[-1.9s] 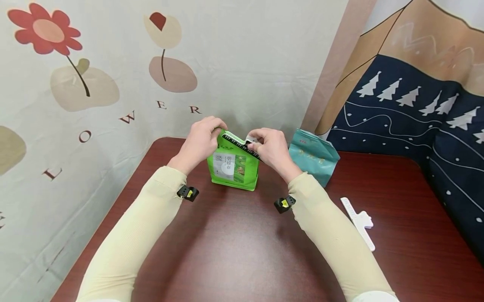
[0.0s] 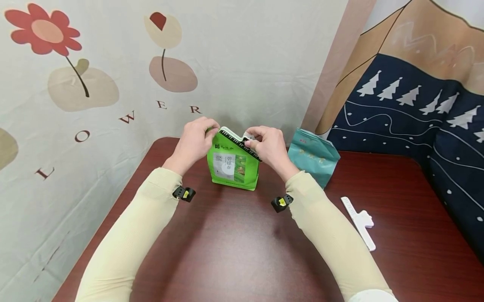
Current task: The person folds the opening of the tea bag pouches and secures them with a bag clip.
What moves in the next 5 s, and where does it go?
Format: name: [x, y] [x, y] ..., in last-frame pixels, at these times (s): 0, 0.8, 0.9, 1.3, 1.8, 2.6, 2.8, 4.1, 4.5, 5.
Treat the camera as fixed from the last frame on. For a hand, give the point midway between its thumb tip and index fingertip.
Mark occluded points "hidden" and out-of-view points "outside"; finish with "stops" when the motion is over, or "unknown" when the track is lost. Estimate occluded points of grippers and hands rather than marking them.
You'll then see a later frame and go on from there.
left hand: [212, 130] [211, 131] [211, 130] [211, 130] [210, 128] [208, 128] [208, 128] [256, 139] [272, 140] [284, 141]
right hand: [239, 138] [239, 138] [239, 138] [239, 138] [243, 139] [256, 144] [261, 146] [306, 146] [326, 140] [335, 144]

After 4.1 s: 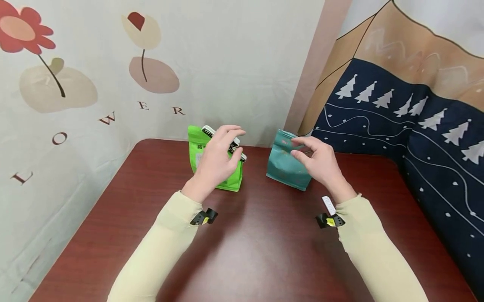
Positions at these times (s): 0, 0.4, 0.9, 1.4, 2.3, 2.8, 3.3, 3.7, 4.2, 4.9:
teal tea pouch: [289, 161] [289, 161] [289, 161] [289, 161] [293, 163] [294, 164] [294, 164] [294, 164] [296, 166] [296, 168]
left hand: [236, 140] [253, 142] [265, 142] [271, 140] [285, 140] [289, 143] [289, 142] [290, 142] [294, 142] [299, 145]
right hand: [286, 147] [305, 141] [314, 145] [313, 147] [310, 153] [310, 154] stops

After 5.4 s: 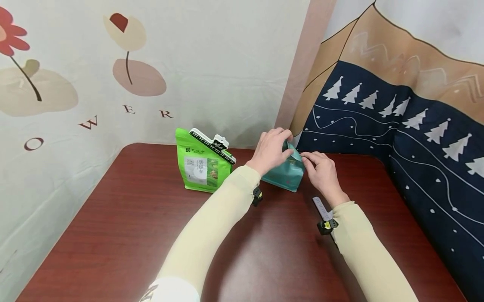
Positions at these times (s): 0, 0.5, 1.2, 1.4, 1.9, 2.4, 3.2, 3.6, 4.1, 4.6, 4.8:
right hand: [296, 156] [295, 158] [292, 153] [292, 153] [293, 154] [296, 158] [297, 157] [297, 158] [299, 159] [305, 166] [307, 168]

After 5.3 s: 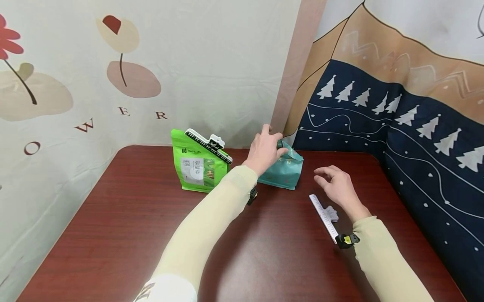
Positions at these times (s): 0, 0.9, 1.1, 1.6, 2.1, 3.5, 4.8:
pale purple bag clip: [326, 217] [326, 217] [326, 217] [325, 217] [325, 217] [328, 190] [324, 175]
right hand: [310, 175] [317, 198] [319, 203] [324, 210] [326, 215] [326, 183] [322, 169]

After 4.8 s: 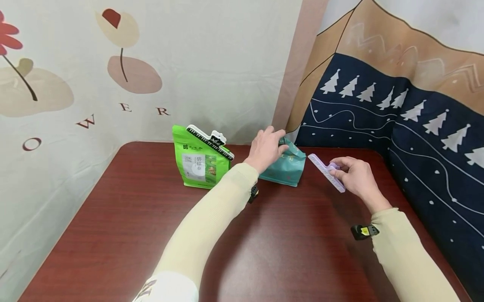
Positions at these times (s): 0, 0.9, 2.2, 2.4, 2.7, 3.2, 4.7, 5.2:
pale purple bag clip: [327, 172] [322, 166] [316, 162] [316, 163] [316, 162] [314, 161] [306, 157] [306, 156]
right hand: [326, 166] [320, 160] [314, 157] [313, 157] [315, 157] [313, 157] [307, 153] [307, 152]

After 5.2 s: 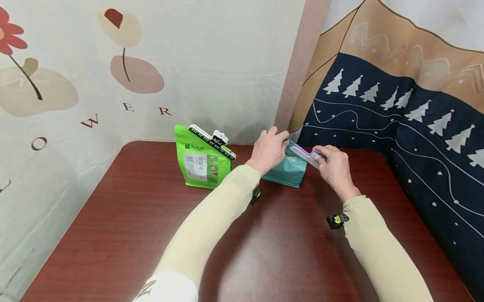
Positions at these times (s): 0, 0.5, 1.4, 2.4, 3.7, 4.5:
pale purple bag clip: [308, 156] [307, 155] [305, 153] [303, 151] [301, 150] [298, 148]
right hand: [309, 153] [308, 152] [306, 150] [304, 147] [303, 146] [299, 143]

